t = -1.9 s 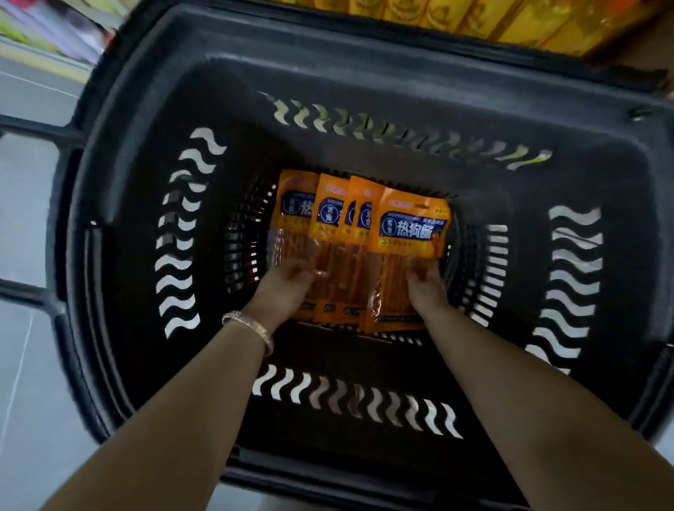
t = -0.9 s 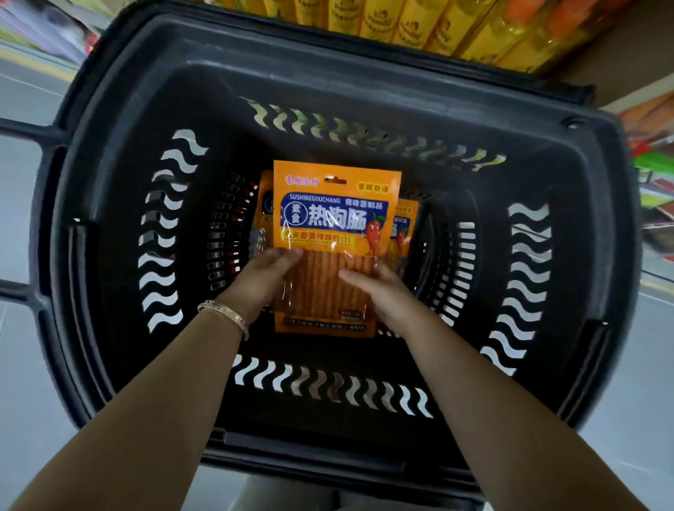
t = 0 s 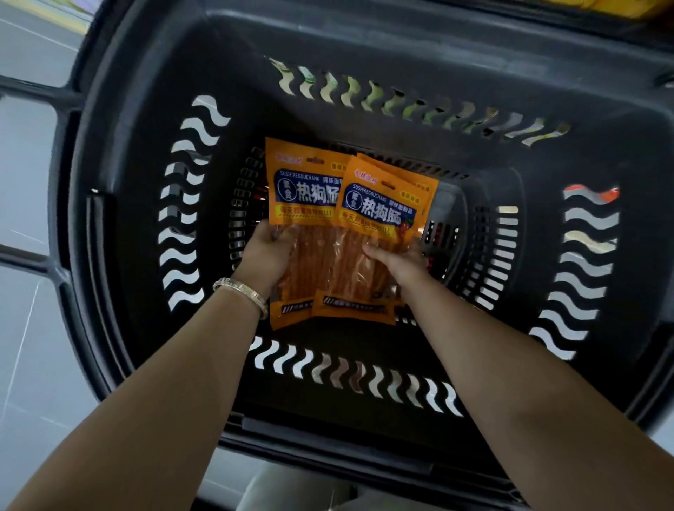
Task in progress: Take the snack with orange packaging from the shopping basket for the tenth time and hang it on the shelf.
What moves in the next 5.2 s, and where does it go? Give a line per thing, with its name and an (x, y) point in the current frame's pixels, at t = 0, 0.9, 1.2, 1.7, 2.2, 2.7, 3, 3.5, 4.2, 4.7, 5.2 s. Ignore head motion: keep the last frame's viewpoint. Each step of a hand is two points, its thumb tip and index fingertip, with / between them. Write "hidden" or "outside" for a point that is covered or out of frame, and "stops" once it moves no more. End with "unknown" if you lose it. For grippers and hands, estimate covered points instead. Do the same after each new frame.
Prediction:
orange hot dog snack packet: (301, 232) (482, 266) hidden hidden hidden hidden hidden hidden hidden hidden hidden
orange hot dog snack packet: (374, 240) outside hidden hidden hidden hidden hidden hidden hidden hidden hidden
left hand: (294, 219)/(291, 227) (499, 282)/(467, 260) unknown
right hand: (363, 245)/(407, 236) outside unknown

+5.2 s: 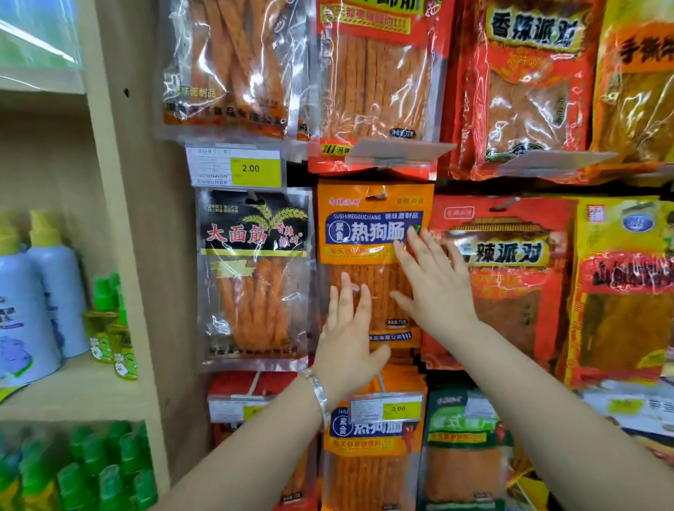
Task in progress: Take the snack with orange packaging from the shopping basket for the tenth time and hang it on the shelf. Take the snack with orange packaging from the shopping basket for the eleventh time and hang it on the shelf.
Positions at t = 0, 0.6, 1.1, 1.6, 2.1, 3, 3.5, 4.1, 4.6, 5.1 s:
left hand: (386, 341)/(363, 279) (383, 320)/(358, 270) outside outside outside outside outside outside outside outside
right hand: (394, 294)/(399, 244) (397, 271)/(384, 238) outside/(384, 489) outside outside outside outside outside outside outside

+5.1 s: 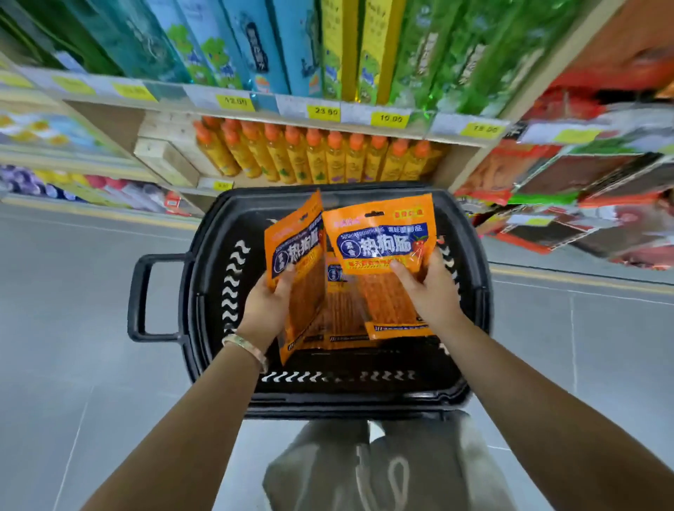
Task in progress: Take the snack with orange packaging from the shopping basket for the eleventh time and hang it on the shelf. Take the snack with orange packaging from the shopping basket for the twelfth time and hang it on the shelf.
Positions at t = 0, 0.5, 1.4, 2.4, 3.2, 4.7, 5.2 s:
orange hot dog snack packet: (298, 274) (517, 248) hidden hidden hidden hidden hidden
orange hot dog snack packet: (388, 267) outside hidden hidden hidden hidden hidden
left hand: (288, 260)/(291, 271) (509, 236)/(512, 219) unknown
right hand: (391, 261)/(407, 252) outside unknown

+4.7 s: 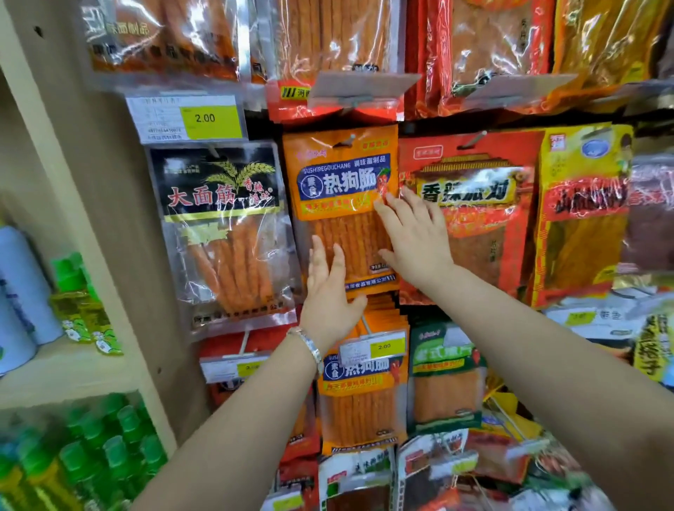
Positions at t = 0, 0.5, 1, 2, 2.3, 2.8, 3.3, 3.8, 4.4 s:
left hand: (364, 289)/(335, 241) (313, 468)/(318, 445) outside outside outside outside outside outside outside
right hand: (385, 255)/(383, 204) (396, 406)/(391, 388) outside outside outside outside outside outside outside

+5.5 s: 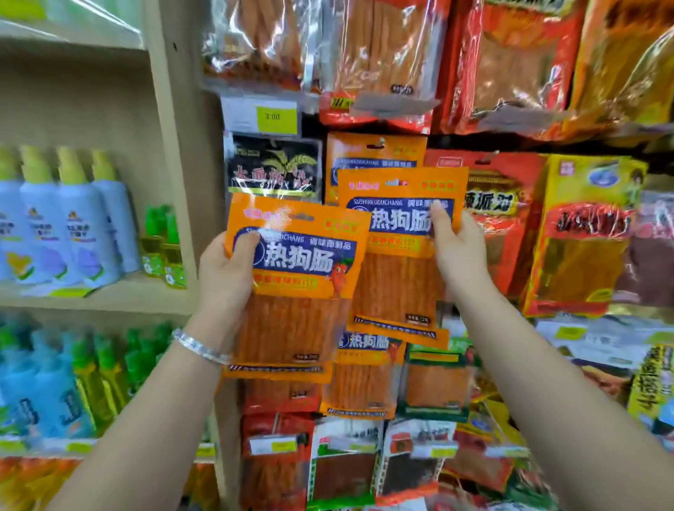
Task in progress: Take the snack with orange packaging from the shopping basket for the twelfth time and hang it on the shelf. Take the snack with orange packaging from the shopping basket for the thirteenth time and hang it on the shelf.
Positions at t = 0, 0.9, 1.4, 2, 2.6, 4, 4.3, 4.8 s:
orange hot dog snack packet: (292, 288) (330, 250) (376, 250) (385, 227) (378, 222) stops
orange hot dog snack packet: (398, 253) (386, 209) (377, 145) hidden hidden hidden hidden hidden
left hand: (253, 230)/(259, 241) (293, 185)/(298, 197) (329, 187)/(318, 161) (364, 164)/(357, 108) (360, 271)/(355, 223) outside outside outside
right hand: (434, 201)/(423, 213) (399, 174)/(419, 163) (402, 168)/(403, 187) (413, 143)/(415, 162) (386, 236)/(404, 185) outside/(341, 503) outside outside

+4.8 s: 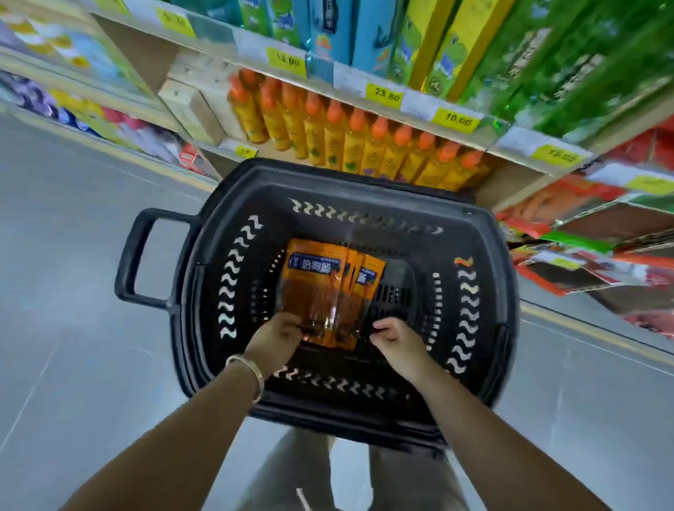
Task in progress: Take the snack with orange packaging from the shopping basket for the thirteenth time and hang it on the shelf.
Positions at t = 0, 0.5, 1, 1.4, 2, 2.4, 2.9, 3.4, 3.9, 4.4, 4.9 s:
orange hot dog snack packet: (312, 290) (312, 290) (306, 287) (325, 289) (283, 287) (285, 285) (301, 277) (506, 274) outside hidden hidden
orange hot dog snack packet: hidden hidden hidden hidden (329, 290) (336, 292) (396, 279) outside outside hidden hidden
left hand: (295, 331)/(300, 325) (289, 311)/(294, 312) (285, 300)/(290, 300) (297, 286)/(285, 296) (278, 284)/(269, 285) (275, 277)/(275, 286) (282, 264)/(293, 274) (512, 253)/(493, 255) outside unknown
right hand: (370, 332)/(370, 324) (341, 300)/(345, 298) (320, 283)/(325, 288) (344, 284)/(345, 287) (338, 285)/(341, 290) (341, 289)/(346, 283) (407, 289)/(404, 290) outside unknown

